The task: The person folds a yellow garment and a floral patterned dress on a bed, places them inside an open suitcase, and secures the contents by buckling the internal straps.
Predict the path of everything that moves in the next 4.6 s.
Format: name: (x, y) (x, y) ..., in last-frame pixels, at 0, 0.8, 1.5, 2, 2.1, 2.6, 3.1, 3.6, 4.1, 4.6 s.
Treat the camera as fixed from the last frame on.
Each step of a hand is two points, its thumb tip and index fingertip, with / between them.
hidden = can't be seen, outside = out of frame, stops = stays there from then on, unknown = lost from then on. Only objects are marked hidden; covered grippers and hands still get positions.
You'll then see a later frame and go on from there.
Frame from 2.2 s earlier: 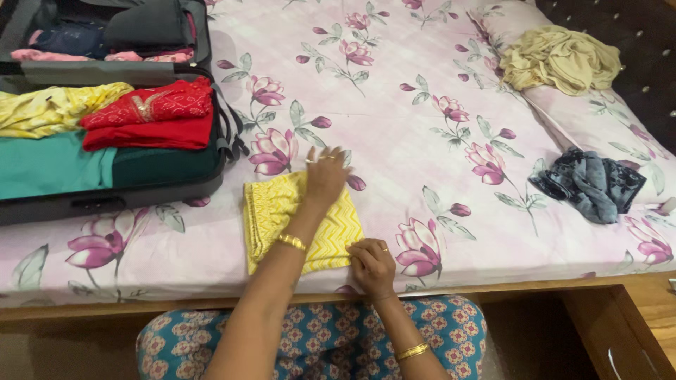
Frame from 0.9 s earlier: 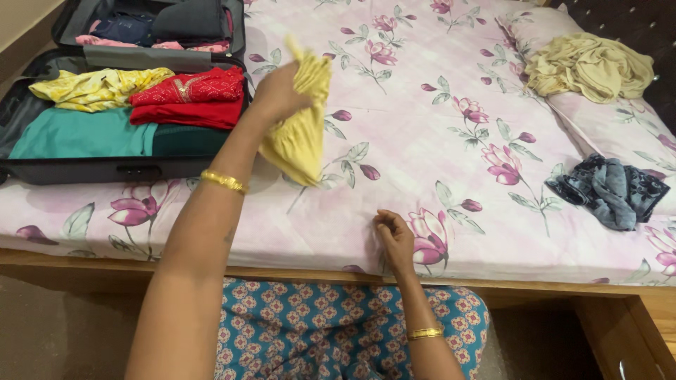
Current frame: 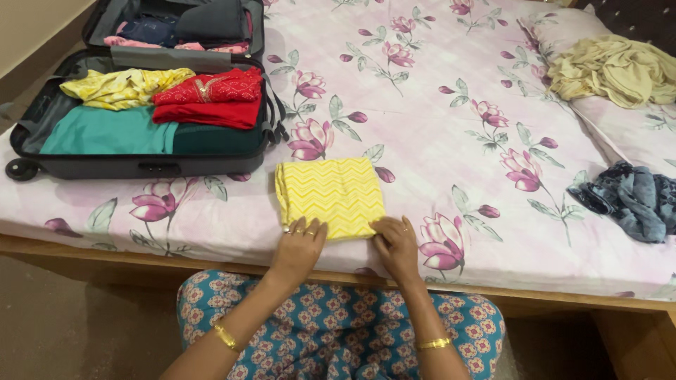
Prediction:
yellow zigzag-patterned garment: (330, 197) (335, 206) (330, 202) (331, 199) (330, 198) (334, 192) (316, 140) (342, 208) stops
left hand: (318, 238)/(323, 221) (332, 194)/(324, 170) (329, 194)/(300, 168) (328, 242)/(304, 208) (324, 251)/(305, 215) (319, 228)/(308, 213) (279, 224)/(253, 206) (283, 211)/(271, 191) (331, 203)/(332, 180) (331, 182)/(315, 163)
right hand: (376, 235)/(374, 225) (324, 182)/(327, 171) (344, 192)/(364, 175) (329, 250)/(335, 217) (329, 256)/(335, 224) (328, 232)/(327, 209) (342, 126)/(342, 121) (386, 189)/(395, 182) (335, 199)/(338, 180) (336, 179)/(353, 164)

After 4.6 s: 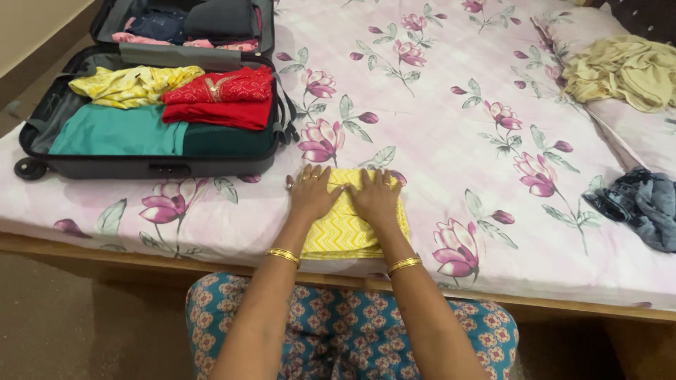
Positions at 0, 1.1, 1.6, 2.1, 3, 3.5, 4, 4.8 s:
yellow zigzag-patterned garment: (349, 214) (357, 212) (382, 212) (387, 211) (137, 39) (130, 110) (108, 105) (123, 114)
left hand: (343, 188)/(327, 168) (328, 210)/(319, 199) (343, 227)/(331, 209) (334, 215)/(324, 199) (198, 163)/(162, 142) (193, 164)/(156, 143) (164, 162)/(124, 146) (186, 171)/(160, 136)
right hand: (349, 185)/(365, 169) (400, 204)/(420, 175) (411, 218)/(439, 222) (414, 201)/(408, 202) (184, 8)/(193, 20) (163, 121)/(180, 92) (113, 120)/(96, 89) (120, 100)/(126, 76)

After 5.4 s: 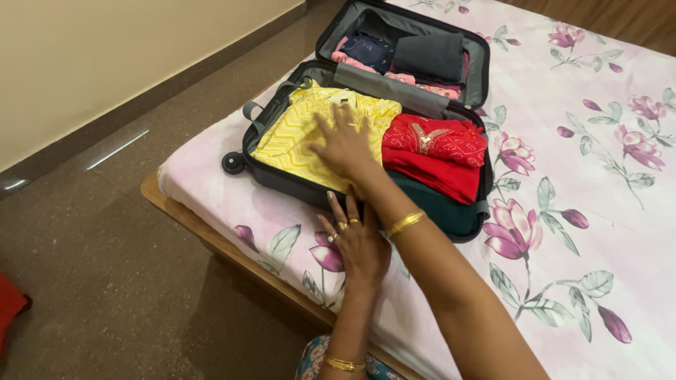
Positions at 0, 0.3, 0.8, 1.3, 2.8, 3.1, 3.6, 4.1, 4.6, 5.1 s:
left hand: (379, 226)/(366, 190) (381, 221)/(366, 189) (378, 230)/(379, 193) (380, 228)/(383, 197) (458, 295)/(477, 256) (520, 374)/(536, 337) outside/(593, 359) outside/(624, 349) (629, 370)/(625, 347) outside/(651, 342)
right hand: (307, 144)/(318, 111) (272, 157)/(280, 127) (355, 157)/(355, 128) (429, 196)/(439, 142) (455, 292)/(469, 254) (556, 361)/(581, 332) outside outside outside outside

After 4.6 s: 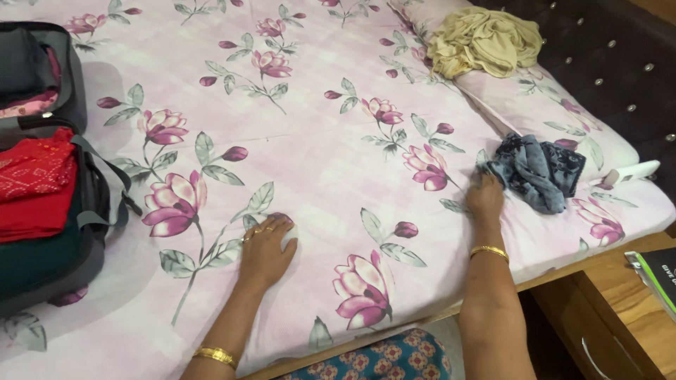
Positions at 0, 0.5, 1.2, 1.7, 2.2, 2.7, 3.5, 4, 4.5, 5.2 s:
blue-grey floral dress: (537, 171) (372, 209) (257, 250) (101, 310) (205, 251) (152, 260) (274, 319) outside (256, 52) (254, 246)
left hand: (293, 240)/(290, 224) (300, 248)/(289, 211) (197, 272)/(180, 249) outside (67, 82)/(81, 51) outside (200, 280)/(199, 278) (217, 355)/(249, 342) unknown
right hand: (474, 181)/(481, 167) (258, 305)/(249, 272) (342, 205)/(335, 180) (444, 159)/(449, 134) (381, 184)/(376, 147) (353, 195)/(355, 188) (394, 267)/(376, 224) (354, 324)/(321, 326) (452, 71)/(441, 59) (412, 219)/(407, 204)

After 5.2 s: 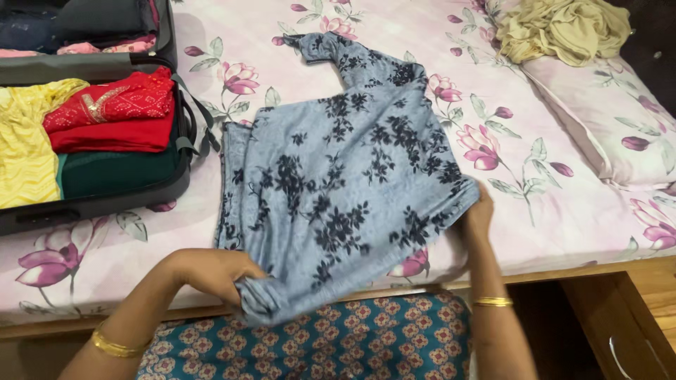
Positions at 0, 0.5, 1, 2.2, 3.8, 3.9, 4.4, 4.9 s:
blue-grey floral dress: (338, 185) (342, 199) (350, 203) (356, 195) (330, 123) (338, 49) (358, 133) (343, 158)
left hand: (240, 304)/(265, 295) (260, 179)/(239, 154) (263, 282)/(289, 269) (294, 123)/(294, 111) (263, 59)/(254, 46) (241, 52)/(231, 42) (262, 161)/(264, 162) (200, 199)/(192, 199)
right hand: (466, 193)/(463, 178) (458, 194)/(450, 178) (432, 195)/(435, 179) (436, 198)/(441, 181) (453, 0)/outside unknown

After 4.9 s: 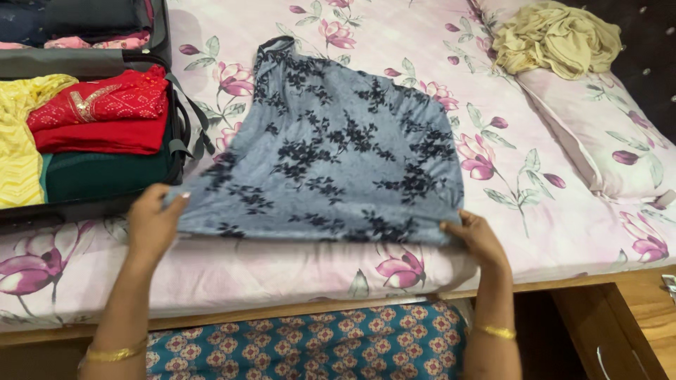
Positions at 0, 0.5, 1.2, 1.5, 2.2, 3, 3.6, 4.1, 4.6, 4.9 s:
blue-grey floral dress: (338, 158) (307, 183) (319, 195) (275, 214) (247, 203) (244, 206) (249, 200) (263, 205) (287, 211) (279, 218)
left hand: (188, 197)/(180, 196) (241, 240)/(234, 211) (276, 281)/(284, 273) (83, 267)/(86, 256) (365, 172)/(366, 158) (395, 183)/(390, 182) (377, 203)/(382, 192) (303, 207)/(305, 198) (106, 303)/(102, 277) (75, 364)/(71, 336)
right hand: (443, 226)/(441, 217) (371, 279)/(375, 258) (368, 353)/(362, 333) (338, 323)/(327, 306) (399, 194)/(408, 197) (410, 190)/(405, 192) (413, 182)/(410, 183) (430, 179)/(427, 177) (457, 186)/(455, 183) (463, 191)/(462, 187)

